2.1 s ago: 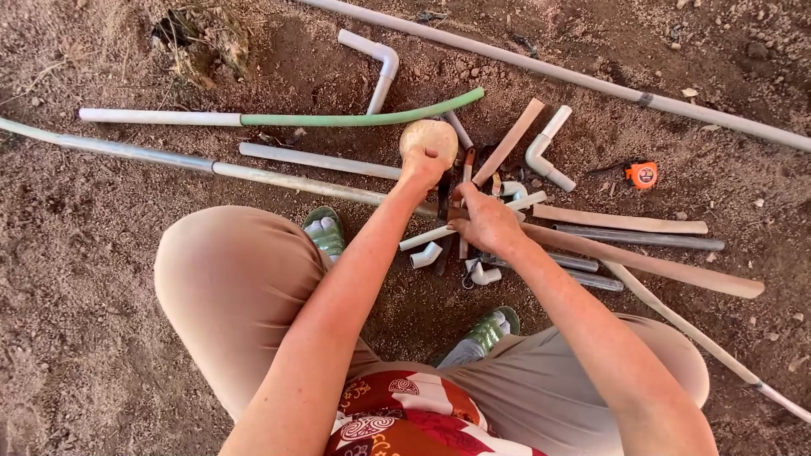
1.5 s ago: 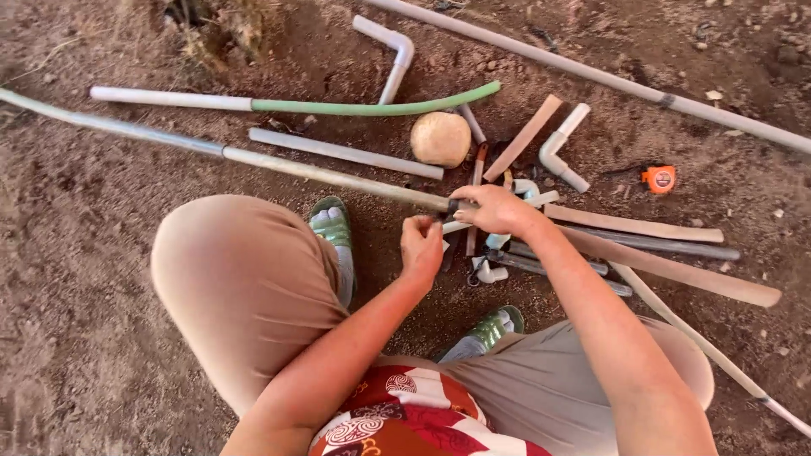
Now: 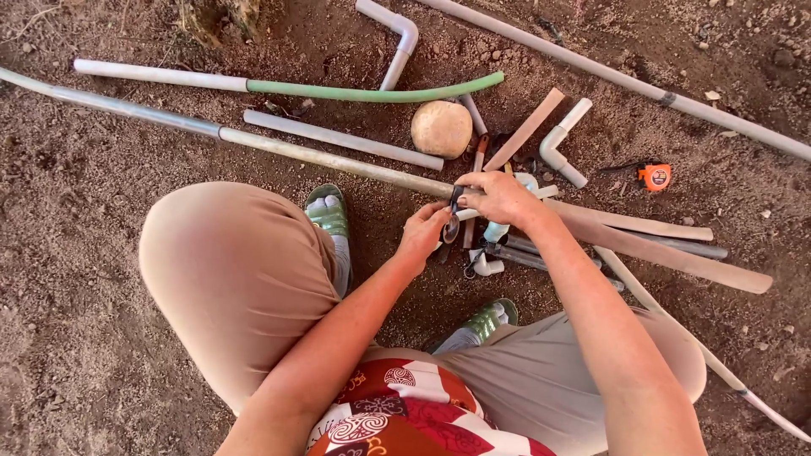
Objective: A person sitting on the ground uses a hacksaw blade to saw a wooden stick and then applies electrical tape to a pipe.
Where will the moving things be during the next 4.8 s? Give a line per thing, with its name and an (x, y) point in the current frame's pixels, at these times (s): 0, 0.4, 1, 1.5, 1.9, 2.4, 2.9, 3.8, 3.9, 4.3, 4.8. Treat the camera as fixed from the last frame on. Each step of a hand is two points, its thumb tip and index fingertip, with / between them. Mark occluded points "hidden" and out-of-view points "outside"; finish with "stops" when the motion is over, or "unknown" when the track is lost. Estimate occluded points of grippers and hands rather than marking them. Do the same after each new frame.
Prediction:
long joined pipe with green end: (221, 132) (222, 132) (217, 131) (230, 138) (250, 131) (221, 132) (222, 136) (237, 133) (240, 138) (242, 137) (226, 134)
roll of black electrical tape: (450, 229) (447, 233) (445, 234) (447, 240) (507, 328) (457, 241) (460, 243) (450, 215) (442, 208) (188, 148) (235, 158)
left hand: (449, 208)/(450, 207) (454, 210)/(454, 210) (447, 209)/(442, 213) (448, 231)/(451, 232) (526, 324)/(522, 324) (458, 217)/(461, 219) (456, 223)/(464, 210) (447, 210)/(453, 187) (420, 198)/(432, 172) (169, 111)/(175, 118) (216, 126)/(228, 134)
right hand: (463, 199)/(456, 184) (456, 215)/(456, 198) (453, 214)/(455, 193) (454, 225)/(456, 204) (476, 202)/(476, 186) (469, 211)/(467, 189) (474, 217)/(463, 197) (492, 200)/(488, 179) (493, 201)/(492, 181) (491, 211)/(489, 196) (488, 210)/(483, 190)

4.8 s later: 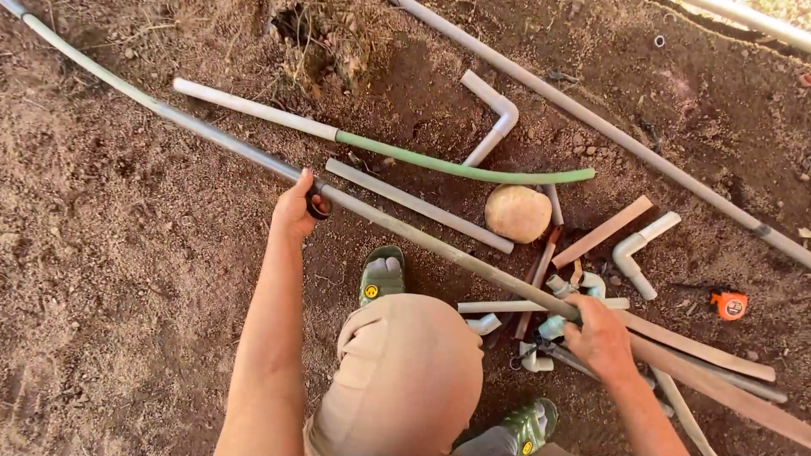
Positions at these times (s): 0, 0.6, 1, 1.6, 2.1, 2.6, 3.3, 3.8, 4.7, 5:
long joined pipe with green end: (319, 187) (471, 266) (496, 292) (498, 302) (502, 291) (517, 293) stops
roll of black electrical tape: (318, 204) (451, 284) (465, 302) (451, 295) (405, 279) (519, 218) (531, 312) (434, 318) (282, 92) (252, 62)
left hand: (308, 171)/(317, 179) (469, 263)/(471, 258) (487, 288)/(490, 277) (467, 274)/(470, 277) (402, 273)/(403, 256) (510, 195)/(522, 156) (468, 267)/(481, 211) (273, 393)/(309, 371) (262, 228)/(271, 232) (180, 161)/(188, 167)
right hand: (570, 324)/(568, 299) (531, 319)/(536, 298) (504, 311)/(506, 285) (498, 314)/(500, 292) (502, 303)/(506, 280) (531, 270)/(544, 242) (546, 328)/(551, 320) (479, 323)/(460, 312) (287, 115)/(287, 103) (256, 73)/(252, 60)

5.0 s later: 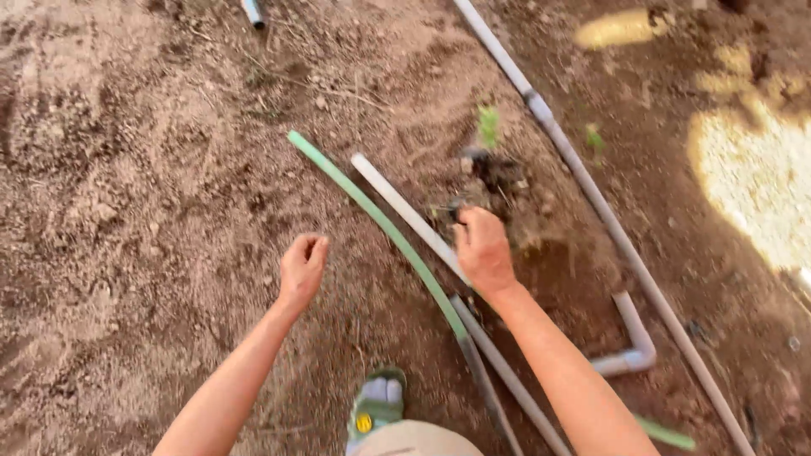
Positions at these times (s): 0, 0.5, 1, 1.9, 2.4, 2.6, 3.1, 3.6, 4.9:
roll of black electrical tape: (459, 212) (490, 154) (486, 147) (491, 150) (497, 175) (589, 330) outside outside outside
joined pipe with dark grey, white and tan sections: (252, 11) (252, 11) (268, 13) (283, 3) (369, 187) (416, 288) stops
loose strip of black tape: (476, 157) (476, 157) (476, 157) (476, 157) (476, 157) (476, 157) (475, 183) (482, 154) (554, 454)
left hand: (327, 238)/(327, 241) (277, 51)/(270, 34) (282, 30)/(261, 33) (357, 228)/(357, 235) unknown
right hand: (457, 221)/(461, 211) (486, 179)/(489, 166) (487, 184)/(489, 173) (490, 178)/(493, 163) (491, 206)/(498, 195) (572, 386)/(585, 364) outside outside outside

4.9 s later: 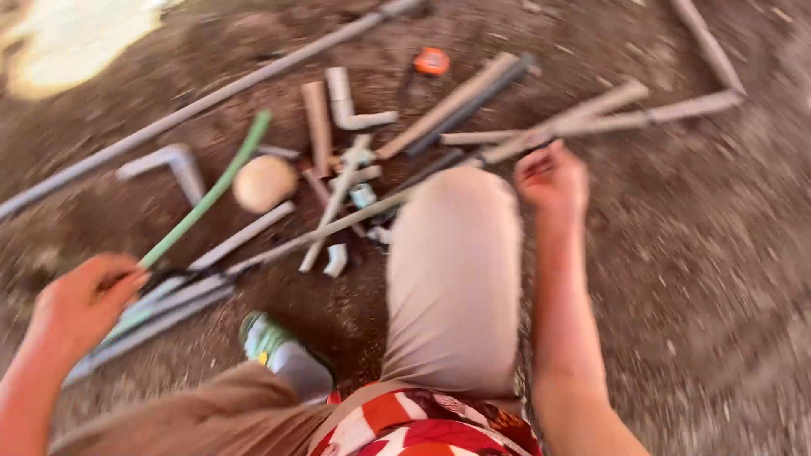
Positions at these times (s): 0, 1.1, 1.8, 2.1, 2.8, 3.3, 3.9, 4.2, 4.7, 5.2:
roll of black electrical tape: (537, 152) (724, 264) (510, 203) stops
loose strip of black tape: (175, 272) (188, 248) (200, 243) (239, 188) (241, 202) (227, 198) (266, 145) (281, 128) (298, 110) (303, 103)
left hand: (134, 286)/(135, 277) (146, 263)/(149, 246) (155, 252)/(153, 232) (200, 197)/(203, 183) (218, 198)/(219, 192) (246, 200)/(182, 135) (240, 186)/(245, 180) (256, 196)/(246, 179) (234, 189)/(236, 187) (235, 193)/(235, 190)
right hand: (559, 141)/(552, 143) (735, 270)/(733, 276) (581, 124)/(576, 124) (404, 15)/(398, 3) (252, 220)/(249, 213) (253, 200)/(242, 201) (302, 120)/(298, 123) (319, 91)/(315, 95) (345, 52)/(345, 58) (360, 29)/(359, 34)

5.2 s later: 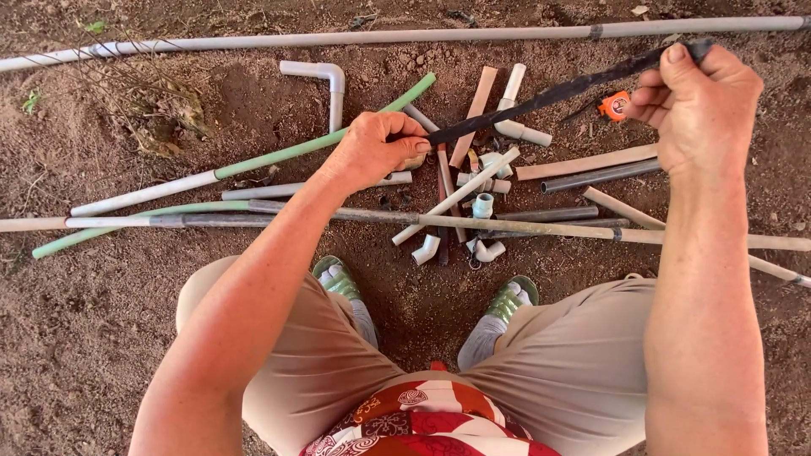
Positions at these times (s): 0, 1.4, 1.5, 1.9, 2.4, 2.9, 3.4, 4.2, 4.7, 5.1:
roll of black electrical tape: (637, 279) (637, 279) (637, 279) (637, 279) (634, 284) (632, 289) (629, 294) hidden hidden hidden
loose strip of black tape: (551, 96) (586, 94) (590, 96) (576, 94) (491, 129) (406, 164) (346, 162) (366, 120) (295, 112) (299, 145)
left hand: (426, 148)/(425, 144) (399, 145)/(397, 143) (400, 146)/(398, 144) (390, 144)/(370, 153) (447, 160)/(446, 149) (396, 170)/(402, 149) (316, 133)/(311, 122) (335, 86)/(327, 84) (286, 76)/(279, 74) (297, 86)/(295, 83)
right hand: (668, 49)/(664, 55) (759, 42)/(753, 49) (757, 45)/(748, 52) (755, 41)/(750, 48) (501, 112)/(493, 125) (510, 197)/(499, 157) (600, 307)/(614, 294) (712, 245)/(721, 259) (461, 203)/(456, 204) (445, 229)/(445, 204)

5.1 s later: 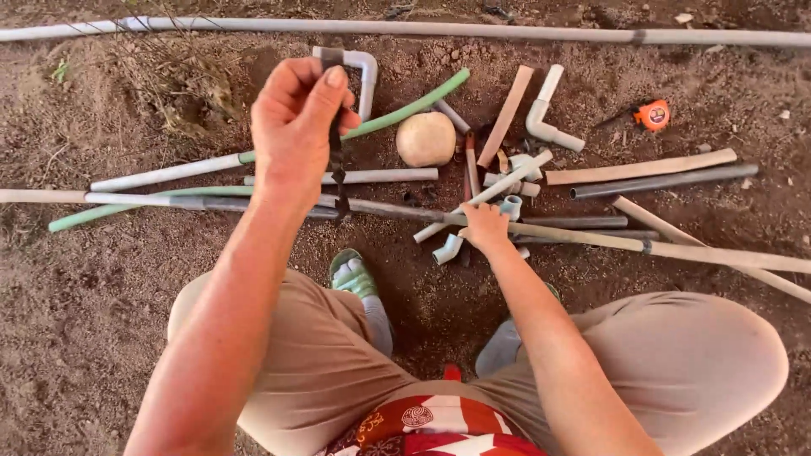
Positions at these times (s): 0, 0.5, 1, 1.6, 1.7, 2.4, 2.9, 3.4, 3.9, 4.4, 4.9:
long joined pipe with green end: (450, 218) (451, 217) (431, 206) (405, 230) (404, 234) (409, 237) (417, 231) stops
loose strip of black tape: (336, 146) (384, 87) (417, 175) (425, 219) (422, 224) (414, 229) (420, 223) stops
left hand: (339, 82)/(337, 78) (388, 95)/(386, 96) (415, 184)/(414, 186) (419, 226)/(419, 227) (419, 226)/(421, 227) (426, 227)/(423, 231) (418, 231)/(424, 233) (418, 224)/(420, 241) (419, 203)/(424, 211) (421, 198)/(424, 202) (424, 196)/(425, 200)
right hand: (462, 233)/(464, 207) (450, 223)/(453, 212) (439, 204)/(437, 193) (423, 231)/(415, 212) (420, 235)/(415, 216) (414, 237)/(431, 207) (428, 232)/(420, 210) (434, 224)/(425, 207) (430, 234)/(427, 220) (430, 234)/(424, 220) (428, 235)/(419, 215)

